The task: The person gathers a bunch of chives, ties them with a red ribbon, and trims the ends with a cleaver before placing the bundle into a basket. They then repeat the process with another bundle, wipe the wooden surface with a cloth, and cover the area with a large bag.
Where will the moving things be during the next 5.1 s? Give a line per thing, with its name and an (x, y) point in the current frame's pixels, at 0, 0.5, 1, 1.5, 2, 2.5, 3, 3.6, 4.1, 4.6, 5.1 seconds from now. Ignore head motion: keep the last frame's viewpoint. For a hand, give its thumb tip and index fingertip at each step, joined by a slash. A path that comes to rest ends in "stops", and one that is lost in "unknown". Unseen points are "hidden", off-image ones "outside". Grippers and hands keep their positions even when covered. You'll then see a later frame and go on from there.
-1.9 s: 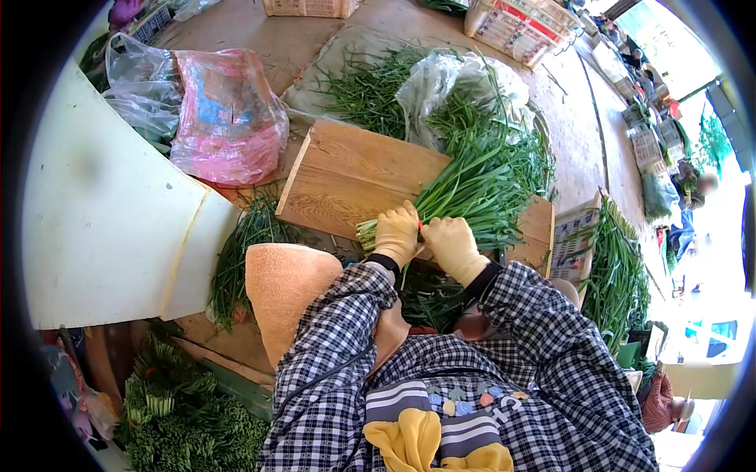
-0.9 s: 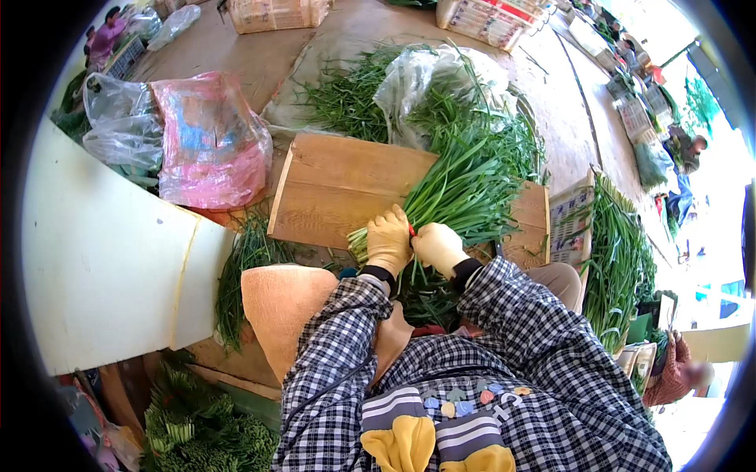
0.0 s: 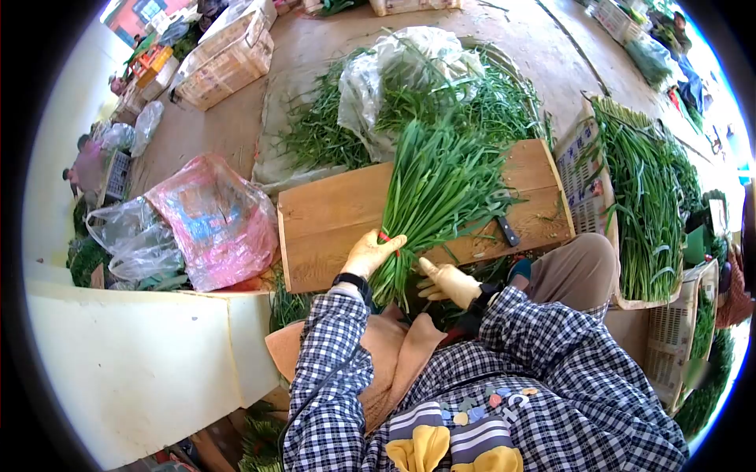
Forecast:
bunch of chives tied with red ribbon: (425, 198) (352, 196) (358, 225) (356, 231) (361, 222) (365, 223) (365, 224) (364, 224) (355, 231) (347, 238) (339, 247)
cleaver with black handle: (502, 222) (502, 222) (482, 184) (478, 195) (450, 206) (451, 207) (442, 201) (475, 192) (435, 196) (436, 209) (480, 185)
left hand: (404, 235)/(390, 232) (407, 264)/(406, 253) (423, 228)/(398, 175) (428, 235)/(416, 176) (429, 226)/(410, 173) (424, 226)/(408, 181) (423, 224)/(407, 183) (425, 238)/(404, 178) (407, 244)/(394, 192) (404, 247)/(386, 194) (446, 277)/(436, 256)
right hand: (417, 258)/(417, 273) (425, 198)/(430, 186) (487, 216)/(499, 197) (487, 226)/(490, 217) (470, 238)/(473, 235) (473, 242)/(474, 242) (457, 232)/(457, 229) (485, 219)/(484, 219) (452, 220)/(450, 219) (456, 234)/(457, 217) (432, 213)/(408, 182)

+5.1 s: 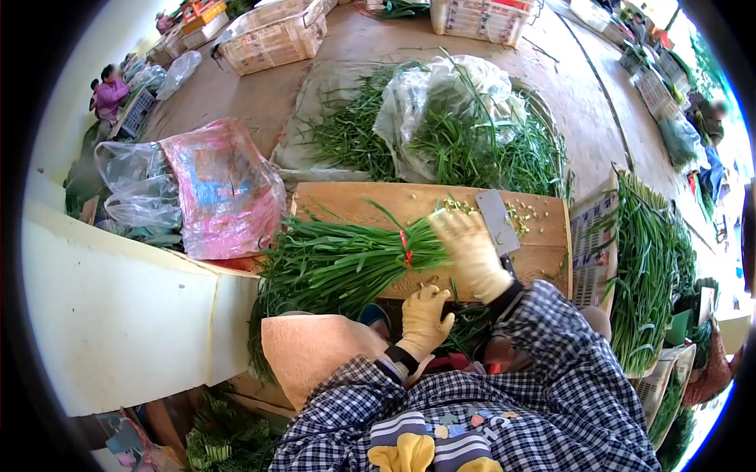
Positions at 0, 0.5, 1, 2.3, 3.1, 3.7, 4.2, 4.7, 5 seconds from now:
bunch of chives tied with red ribbon: (354, 256) (366, 240) (405, 220) (598, 187) (633, 273) stops
large red and blue printed bag: (222, 189) (222, 189) (222, 189) (222, 189) (222, 189) (222, 189) (223, 189) (205, 146) outside
left hand: (449, 311)/(445, 288) (389, 266)/(414, 263) (413, 282)/(435, 269) (603, 285)/(605, 256) (420, 290)/(423, 256) (268, 298)/(262, 290) (252, 239)/(242, 238) (194, 134)/(186, 121) (700, 104)/(701, 79)
right hand: (452, 247)/(439, 212) (424, 286)/(426, 278) (510, 292)/(505, 277) (597, 308)/(640, 247) (685, 325)/(700, 304) (462, 347)/(459, 323) (459, 346)/(463, 332) (421, 236)/(425, 187) (579, 113)/(590, 86)

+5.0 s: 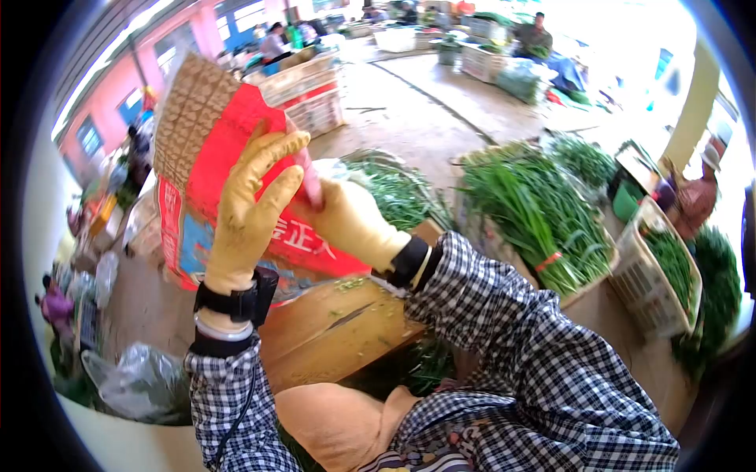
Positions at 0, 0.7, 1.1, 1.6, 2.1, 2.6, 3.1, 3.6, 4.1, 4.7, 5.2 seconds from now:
cleaver with black handle: (390, 280) (390, 280) (390, 280) (390, 280) (391, 277) (540, 179) hidden hidden hidden hidden hidden
large red and blue printed bag: (236, 177) (512, 212) (544, 231) (531, 197) stops
bundle of red ribbon ties: hidden hidden hidden hidden hidden hidden hidden (402, 354) (402, 354) (402, 354) (438, 328)
left hand: (292, 167)/(302, 136) (476, 246)/(475, 237) (420, 295)/(418, 290) (375, 343)/(370, 336) (384, 371)/(382, 362) (393, 364)/(391, 358) (343, 355)/(347, 354) (346, 356)/(354, 356) (384, 357)/(379, 356) (378, 360)/(375, 361) (391, 374)/(387, 372)
right hand: (297, 207)/(302, 181) (616, 254)/(609, 251) (613, 289)/(607, 290) (610, 250)/(612, 233) (410, 300)/(411, 295) (545, 217)/(546, 209) (496, 200)/(491, 183) (371, 346)/(352, 336) (390, 351)/(391, 348) (464, 358)/(467, 357) (468, 359)/(477, 356)

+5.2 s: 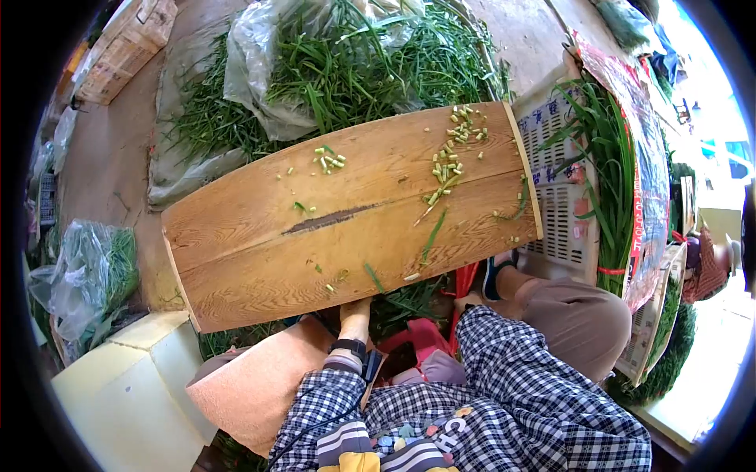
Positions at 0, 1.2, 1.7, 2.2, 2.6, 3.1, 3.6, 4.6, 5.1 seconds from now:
bundle of red ribbon ties: (462, 295) (648, 223) (627, 204) stops
orange towel: (266, 383) (266, 383) (266, 383) (266, 383) (266, 383) (266, 383) (266, 383) (294, 454) (683, 340)
handful of chive scraps: (408, 304) (408, 304) (400, 295) (404, 311) (402, 321) (394, 297) (228, 174) hidden hidden
left hand: (360, 286)/(355, 278) (348, 290)/(344, 288) (352, 291)/(344, 295) (343, 291)/(348, 283) (385, 303)/(377, 291) (376, 293)/(375, 301) (135, 226)/(195, 175) (255, 436)/(261, 423) outside
right hand: (458, 298)/(468, 297) (655, 209)/(668, 211) (432, 286)/(440, 290) (438, 246)/(443, 248) (409, 281)/(414, 273) (377, 319)/(373, 316) (405, 12)/outside (317, 469)/(312, 455) unknown

